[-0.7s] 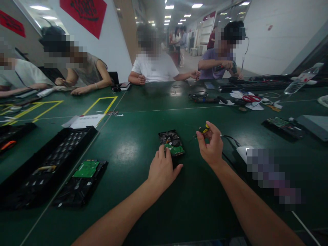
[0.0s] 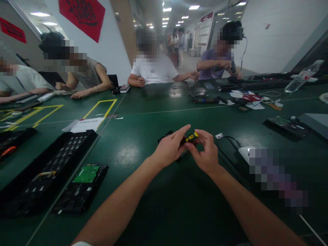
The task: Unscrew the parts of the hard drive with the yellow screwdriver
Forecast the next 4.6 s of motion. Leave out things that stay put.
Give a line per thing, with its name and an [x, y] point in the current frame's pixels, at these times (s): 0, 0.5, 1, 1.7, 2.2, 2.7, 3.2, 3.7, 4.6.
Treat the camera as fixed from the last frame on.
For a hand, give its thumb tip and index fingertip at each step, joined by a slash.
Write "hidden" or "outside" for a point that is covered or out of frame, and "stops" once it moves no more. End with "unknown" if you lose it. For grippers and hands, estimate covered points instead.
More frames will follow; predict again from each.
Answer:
yellow and black screwdriver: [192, 137] [155, 116] [161, 121] [164, 123] [165, 124] [166, 125] [170, 129] stops
left hand: [184, 143]/[189, 125] [162, 123]/[156, 105] [165, 125]/[162, 113] [169, 125]/[166, 116] [170, 126]/[167, 118] [170, 127]/[168, 119] [174, 132]/[174, 123] [175, 134]/[176, 124] [174, 132]/[174, 121]
right hand: [187, 144]/[196, 129] [173, 163]/[180, 142] [178, 156]/[181, 143] stops

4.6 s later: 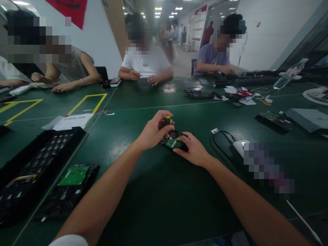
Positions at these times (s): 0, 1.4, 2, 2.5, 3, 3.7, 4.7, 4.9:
yellow and black screwdriver: [169, 123] [166, 121] [165, 121] [163, 121] [165, 126] [164, 126] [166, 128] [163, 126]
left hand: [172, 127]/[171, 116] [170, 125]/[169, 115] [168, 125]/[170, 116] [166, 124]/[170, 113] [168, 118]/[173, 119] [168, 117]/[171, 121] [169, 118]/[172, 117] [165, 115]/[166, 118]

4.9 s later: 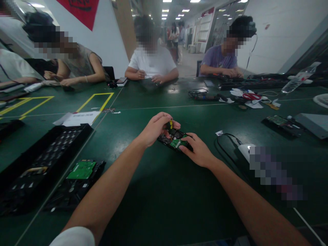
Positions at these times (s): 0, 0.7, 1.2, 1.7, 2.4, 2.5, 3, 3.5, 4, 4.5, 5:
right hand: [182, 147]/[182, 140] [183, 145]/[185, 138] [183, 145]/[186, 137] [186, 141]/[189, 137] [186, 141]/[189, 137] [186, 141]/[189, 137] [186, 141]/[189, 137] [186, 141]/[189, 137] [191, 138]/[192, 133] [199, 137]/[197, 133] [197, 134]/[196, 135]

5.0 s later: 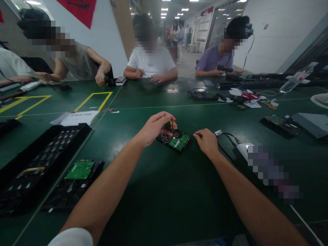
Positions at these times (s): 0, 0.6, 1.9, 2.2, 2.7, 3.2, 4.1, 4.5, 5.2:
right hand: [196, 134]/[195, 135] [199, 132]/[198, 134] [196, 132]/[196, 132] [200, 130]/[199, 132] [198, 134]/[197, 133] [198, 134]/[197, 134] [191, 135]/[192, 135] [188, 138]/[188, 136] [188, 138]/[188, 136]

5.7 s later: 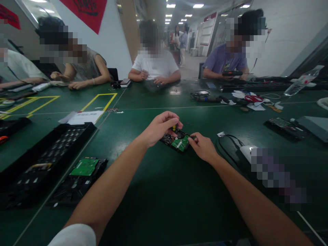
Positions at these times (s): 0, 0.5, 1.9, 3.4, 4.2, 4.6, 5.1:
left hand: [179, 119]/[179, 119] [176, 118]/[179, 119] [178, 116]/[176, 118] [178, 116]/[179, 117] [180, 118]/[182, 122] [175, 116]/[174, 119] [172, 115]/[176, 115]

